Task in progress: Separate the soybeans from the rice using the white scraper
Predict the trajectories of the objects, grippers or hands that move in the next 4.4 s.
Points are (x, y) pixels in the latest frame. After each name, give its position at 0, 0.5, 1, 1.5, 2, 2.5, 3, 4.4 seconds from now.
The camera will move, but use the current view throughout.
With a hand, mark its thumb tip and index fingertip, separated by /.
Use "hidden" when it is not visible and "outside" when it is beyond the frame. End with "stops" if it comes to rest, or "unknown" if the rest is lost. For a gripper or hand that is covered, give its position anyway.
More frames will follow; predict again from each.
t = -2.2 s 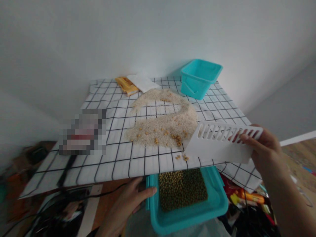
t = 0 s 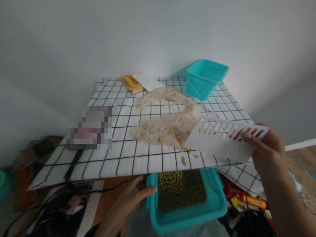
white slotted plastic scraper: (225, 140) (240, 147) (234, 151) (221, 149) (232, 141) (229, 144) (229, 146) hidden
right hand: (241, 133)/(246, 131) (257, 141)/(262, 142) (252, 145)/(256, 145) (236, 144)/(239, 143) (249, 136)/(253, 137) (246, 138)/(250, 136) (245, 140)/(251, 137) unknown

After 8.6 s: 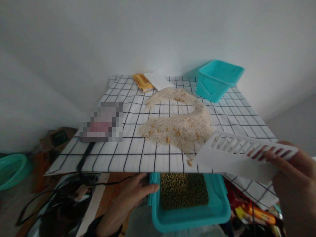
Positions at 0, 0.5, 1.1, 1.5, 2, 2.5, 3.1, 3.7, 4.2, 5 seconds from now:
white slotted plastic scraper: (241, 156) (238, 155) (242, 154) (241, 153) (236, 162) (213, 135) (211, 139) (229, 147) (227, 150) (225, 154)
left hand: (159, 185)/(160, 176) (160, 184)/(160, 176) (159, 186)/(160, 175) (159, 185)/(159, 177) (157, 184)/(158, 178) (149, 186)/(148, 183) (144, 184)/(145, 177) (147, 185)/(148, 180) stops
right hand: (259, 150)/(267, 149) (255, 151)/(261, 148) (260, 149)/(266, 148) (259, 148)/(264, 145) (255, 152)/(260, 151) (228, 131)/(233, 134) (224, 133)/(231, 136) (248, 144)/(254, 145) unknown

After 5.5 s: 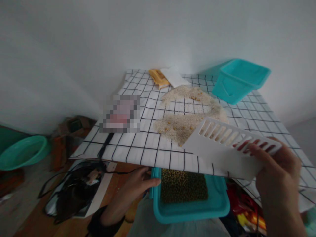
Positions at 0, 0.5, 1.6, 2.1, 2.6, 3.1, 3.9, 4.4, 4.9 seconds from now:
white slotted plastic scraper: (229, 147) (233, 145) (233, 149) (222, 156) (229, 115) (215, 124) (244, 144) (244, 146) (244, 149)
left hand: (160, 181)/(159, 177) (160, 181)/(159, 177) (160, 180)/(159, 177) (159, 179)/(157, 177) (157, 178)/(156, 174) (159, 179)/(158, 173) (164, 180)/(164, 174) stops
right hand: (247, 145)/(251, 145) (252, 143)/(259, 147) (251, 147)/(255, 149) (241, 149)/(245, 152) (246, 117)/(250, 119) (231, 119)/(235, 122) (266, 141)/(269, 143) (265, 144)/(270, 145) (264, 147)/(268, 147)

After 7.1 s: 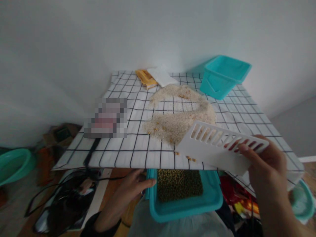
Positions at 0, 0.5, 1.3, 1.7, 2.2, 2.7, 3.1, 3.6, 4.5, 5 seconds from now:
white slotted plastic scraper: (220, 147) (219, 143) (213, 138) (212, 139) (207, 140) (203, 146) (208, 138) (191, 115) (178, 116) (173, 119)
left hand: (156, 179)/(155, 173) (154, 180)/(153, 178) (153, 180)/(154, 175) (153, 180)/(154, 175) (153, 180)/(153, 176) (152, 180)/(152, 176) (152, 180)/(152, 176) (151, 181)/(151, 176) (144, 179)/(145, 174) (143, 180)/(145, 173)
right hand: (237, 145)/(241, 144) (236, 140)/(239, 141) (229, 134)/(233, 134) (228, 136)/(233, 136) (222, 137)/(226, 137) (217, 141)/(222, 141) (225, 134)/(228, 135) (204, 112)/(206, 115) (188, 110)/(192, 113) (185, 114)/(189, 117)

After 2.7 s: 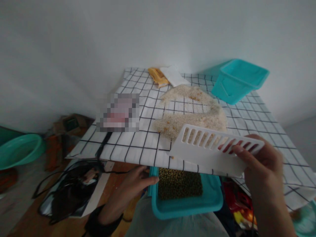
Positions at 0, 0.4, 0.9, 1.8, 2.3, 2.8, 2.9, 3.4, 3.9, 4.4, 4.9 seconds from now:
white slotted plastic scraper: (215, 150) (220, 143) (205, 117) (191, 118) (187, 120) (189, 123) (190, 125) (194, 127) (197, 131) (198, 134) (200, 135)
left hand: (159, 179)/(158, 174) (158, 178)/(158, 174) (157, 179)/(157, 174) (151, 177)/(151, 172) (150, 177)/(151, 170) (150, 176)/(152, 170) (150, 176)/(152, 170) (151, 176)/(151, 171) stops
right hand: (231, 146)/(235, 147) (239, 140)/(242, 142) (220, 116)/(221, 119) (203, 112)/(206, 115) (201, 115)/(203, 119) (203, 118)/(206, 121) (203, 119)/(205, 123) (207, 123)/(209, 125) (211, 126)/(212, 125) (212, 128)/(213, 126) (214, 130)/(215, 127)

